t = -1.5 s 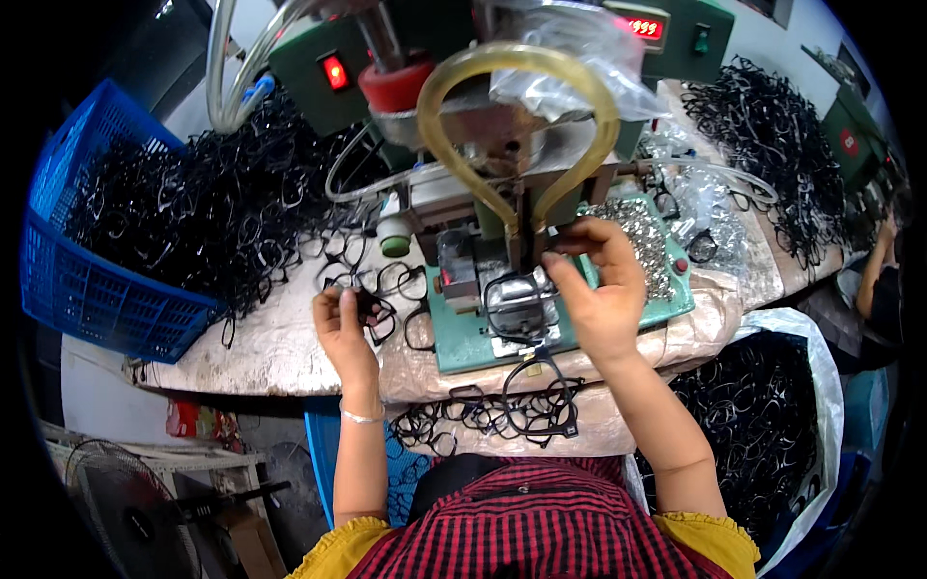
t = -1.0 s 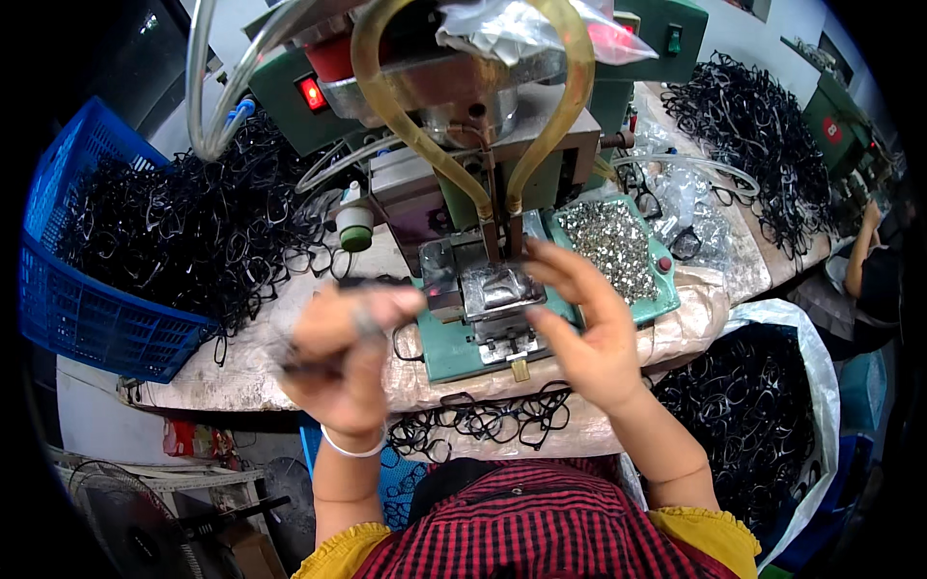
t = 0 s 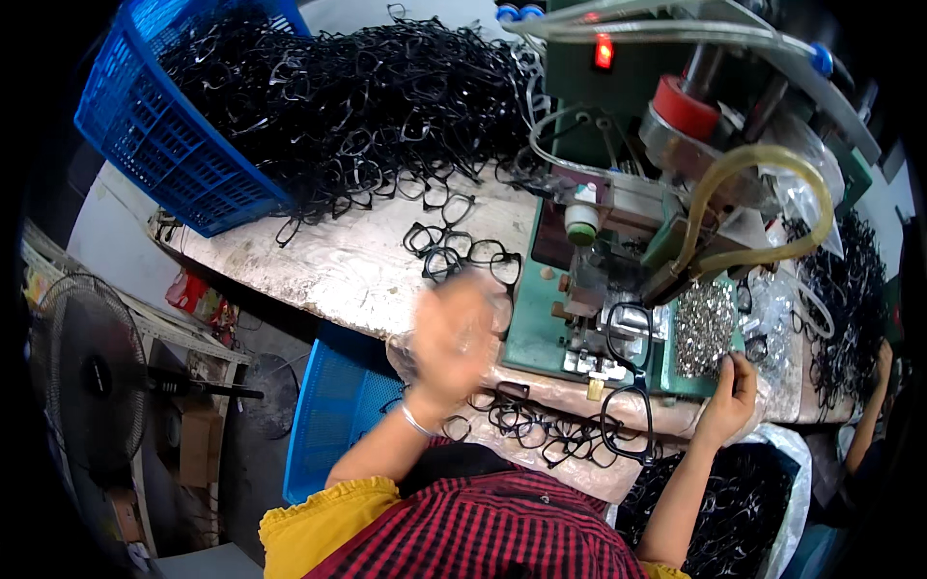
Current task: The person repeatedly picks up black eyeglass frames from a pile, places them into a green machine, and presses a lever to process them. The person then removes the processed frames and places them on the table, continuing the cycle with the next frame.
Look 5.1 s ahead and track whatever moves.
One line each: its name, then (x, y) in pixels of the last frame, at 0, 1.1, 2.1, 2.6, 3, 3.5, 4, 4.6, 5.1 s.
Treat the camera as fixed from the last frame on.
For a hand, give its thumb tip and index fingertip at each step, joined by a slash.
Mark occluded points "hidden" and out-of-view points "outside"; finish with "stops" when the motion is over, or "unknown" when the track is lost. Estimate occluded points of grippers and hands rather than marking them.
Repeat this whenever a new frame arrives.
black eyeglass frame: (439, 256) (408, 265) (622, 375) (621, 379) (621, 379) (621, 379) (621, 379) hidden hidden
black eyeglass frame: (499, 296) (499, 296) (499, 296) (499, 296) (473, 316) (422, 245) (482, 269) (628, 377) (637, 375)
left hand: (484, 307)/(489, 283) (407, 264)/(405, 262) (639, 355)/(646, 378) (541, 367)/(544, 363) (471, 304)/(496, 280) (414, 229)/(428, 237) (453, 245)/(500, 265) (642, 367)/(643, 391) (650, 353)/(656, 388)
right hand: (729, 359)/(732, 351) (658, 298)/(685, 272) (715, 329)/(721, 328) (732, 338)/(735, 330) (707, 318)/(713, 307) (707, 370)/(712, 360) (659, 300)/(687, 266) (695, 335)/(705, 323) (698, 321)/(710, 310)

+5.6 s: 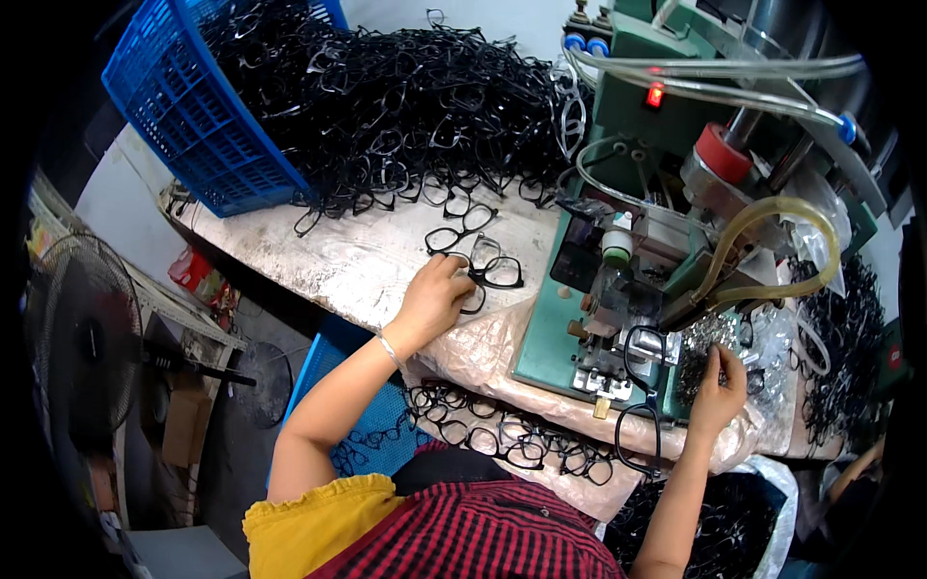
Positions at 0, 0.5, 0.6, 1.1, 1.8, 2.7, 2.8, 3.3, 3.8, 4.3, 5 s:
black eyeglass frame: (482, 271) (484, 276) (472, 278) (488, 261) (649, 400) (627, 402) (629, 394) (646, 397) stops
black eyeglass frame: (477, 276) (477, 276) (477, 276) (477, 276) (477, 276) (477, 276) (477, 276) (477, 276) (472, 283) (463, 230) (511, 257)
left hand: (465, 289)/(473, 282) (489, 275)/(482, 267) (480, 270)/(473, 266) (481, 256)/(487, 252) (634, 419)/(653, 406) (620, 412)/(640, 406) (611, 418)/(634, 413) (622, 413)/(658, 407) (484, 293)/(473, 278) (466, 235)/(466, 235) (503, 265)/(511, 255)
right hand: (717, 355)/(720, 350) (720, 397)/(725, 387) (720, 409)/(725, 400) (675, 336)/(709, 312) (710, 409)/(726, 396) (721, 366)/(725, 361) (718, 369)/(722, 364) (694, 360)/(699, 352) (733, 368)/(737, 360) (726, 382)/(730, 373) (674, 329)/(701, 307)

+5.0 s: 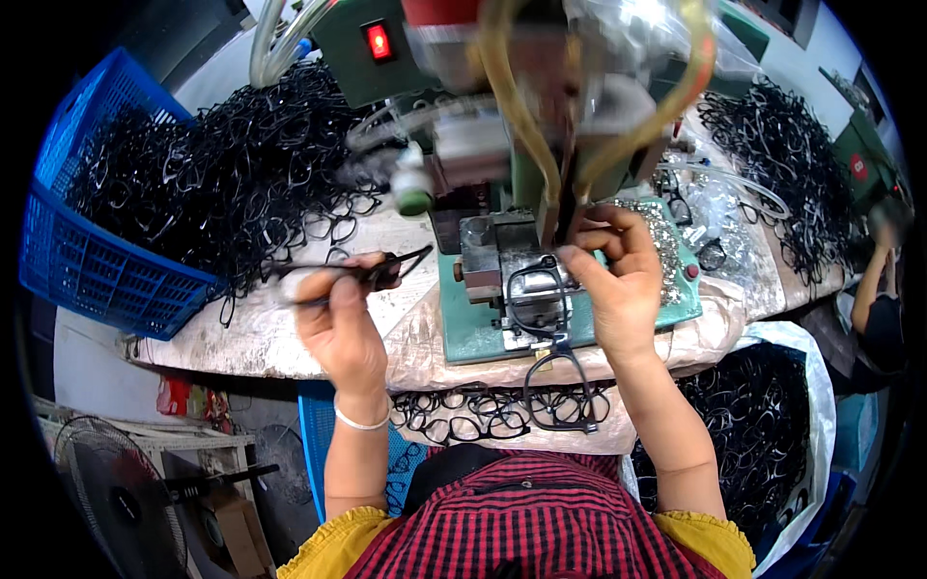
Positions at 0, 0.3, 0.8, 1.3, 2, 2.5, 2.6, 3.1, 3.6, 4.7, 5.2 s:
black eyeglass frame: (352, 275) (352, 280) (557, 352) (552, 350) (552, 350) (552, 350) (552, 350) hidden hidden hidden hidden
black eyeglass frame: hidden hidden (331, 258) (344, 263) (351, 266) (355, 312) (364, 312) (534, 417) (596, 328) (629, 328) (629, 328)
black eyeglass frame: hidden hidden (360, 289) (360, 289) (360, 289) (360, 289) (360, 289) (360, 289) (360, 289) (408, 227) (418, 210)
left hand: (349, 286)/(351, 273) (435, 275)/(437, 269) (548, 364)/(560, 350) (402, 284)/(382, 264) (338, 262)/(337, 262) (356, 287)/(366, 284) (333, 295)/(369, 284) (533, 335)/(562, 359) (606, 311)/(625, 343) (476, 237)/(424, 229) (481, 226)/(431, 225)
right hand: (567, 254)/(590, 216) (566, 281)/(592, 211) (652, 254)/(659, 249) (651, 242)/(653, 232) (665, 286)/(667, 275) (568, 254)/(586, 220) (569, 255)/(591, 213) (611, 267)/(616, 234) (685, 244)/(683, 235) (682, 253)/(682, 241) (674, 268)/(674, 254)

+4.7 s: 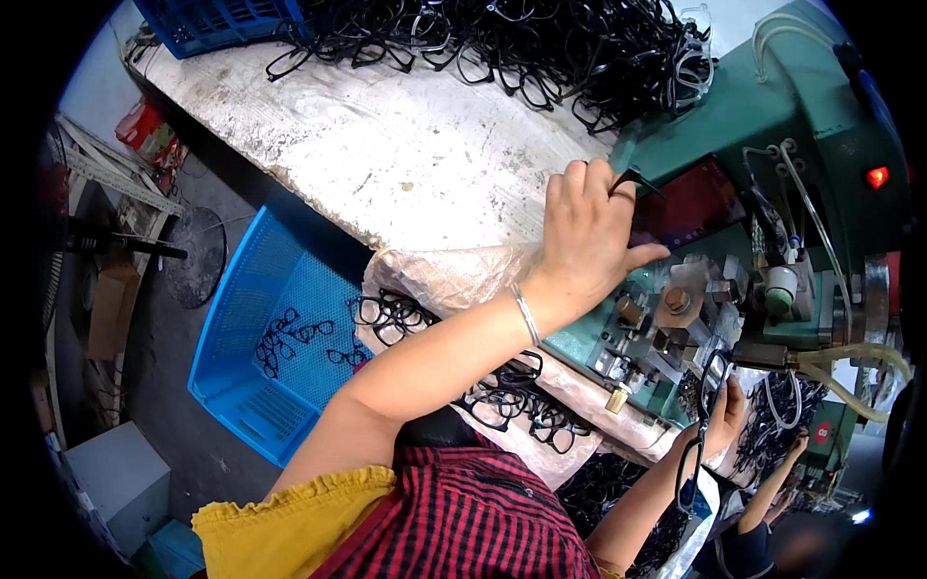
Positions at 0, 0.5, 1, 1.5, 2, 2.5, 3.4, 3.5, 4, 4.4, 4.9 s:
black eyeglass frame: (626, 185) (640, 179) (564, 234) (859, 357) (712, 432) (710, 431) (708, 442) stops
black eyeglass frame: hidden hidden hidden hidden hidden hidden hidden (572, 48) (502, 142) (543, 139) (830, 398)
left hand: (654, 251)/(626, 198) (656, 242)/(628, 198) (582, 204)/(578, 211) (889, 296)/(835, 303) (727, 391)/(695, 436) (724, 379)/(703, 425) (581, 131)/(539, 76) (586, 72)/(545, 19) (497, 155)/(487, 157) (517, 146)/(502, 162) (805, 446)/(791, 470)
right hand: (723, 387)/(727, 378) (714, 394)/(720, 383) (725, 355)/(746, 339) (735, 357)/(761, 327) (709, 416)/(726, 404) (706, 376)/(712, 375) (713, 390)/(717, 381) (716, 372)/(720, 363) (699, 412)/(708, 404) (730, 367)/(739, 357) (733, 359)/(762, 322)

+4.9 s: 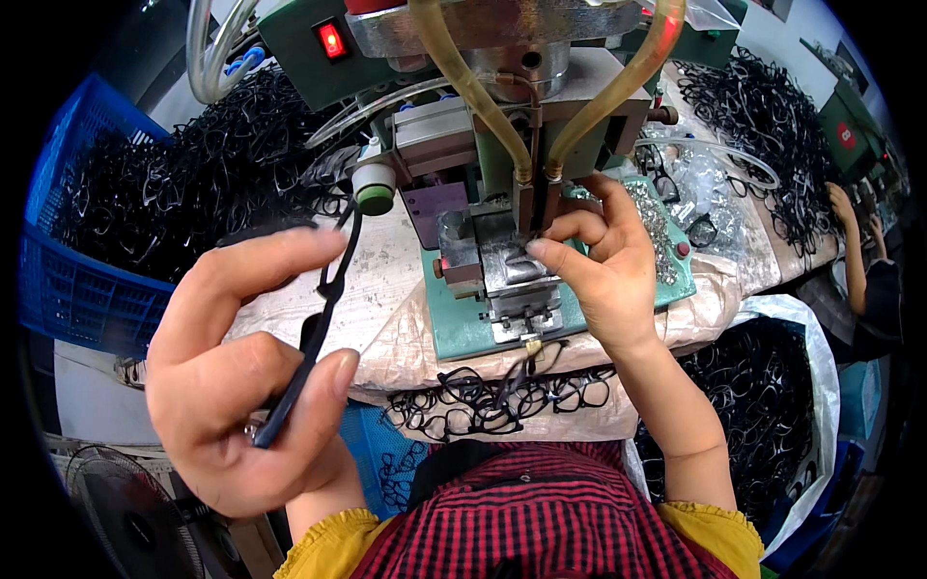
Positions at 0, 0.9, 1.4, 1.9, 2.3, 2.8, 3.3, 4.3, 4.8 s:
black eyeglass frame: (319, 321) (532, 333) (532, 324) (522, 351) (522, 351) (522, 351) (522, 351) hidden hidden
black eyeglass frame: hidden hidden hidden hidden (336, 204) (314, 256) (342, 264) (361, 289) (491, 430)
left hand: (304, 378)/(267, 405) (584, 400)/(581, 385) (591, 395)/(583, 377) (369, 268)/(351, 250) (342, 207)/(333, 201) (332, 282)/(330, 272) (342, 267)/(340, 247) (373, 302)/(367, 300) (448, 345)/(488, 361)
right hand: (537, 249)/(567, 177) (654, 282)/(665, 266) (648, 230)/(653, 225) (659, 245)/(661, 241) (647, 235)/(649, 223) (615, 255)/(617, 234) (532, 245)/(555, 190) (638, 234)/(643, 229) (617, 232)/(623, 222)

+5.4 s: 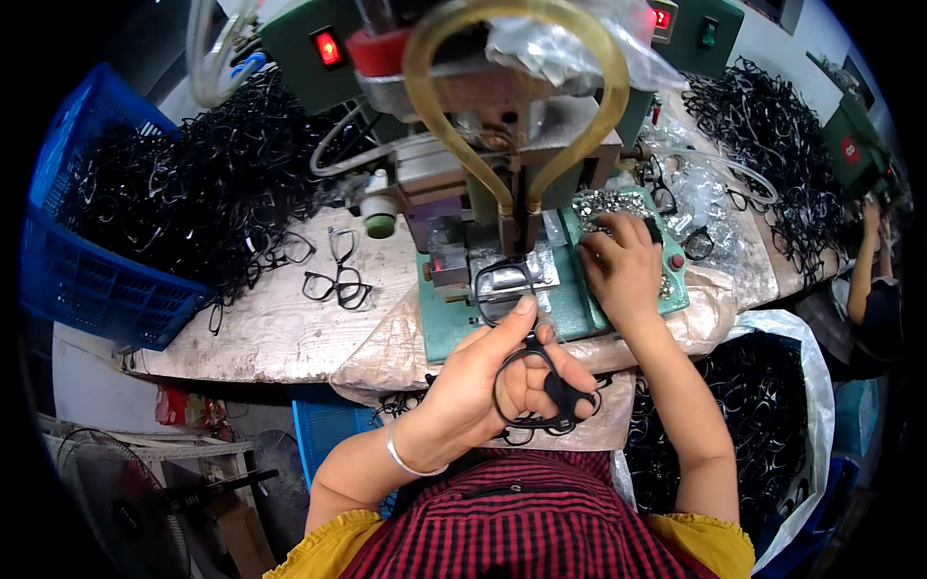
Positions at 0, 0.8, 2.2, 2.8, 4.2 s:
black eyeglass frame: (521, 347) (561, 340) hidden hidden hidden
black eyeglass frame: (336, 289) (336, 289) (416, 367) (529, 346) (522, 348)
left hand: (515, 294)/(550, 341) (330, 238)/(294, 220) (468, 341)/(469, 332) (518, 365)/(527, 349) (333, 267)/(335, 264)
right hand: (594, 247)/(598, 240) (650, 266)/(652, 252) (561, 274)/(570, 211) (578, 242)/(575, 238) (556, 248)/(570, 229)

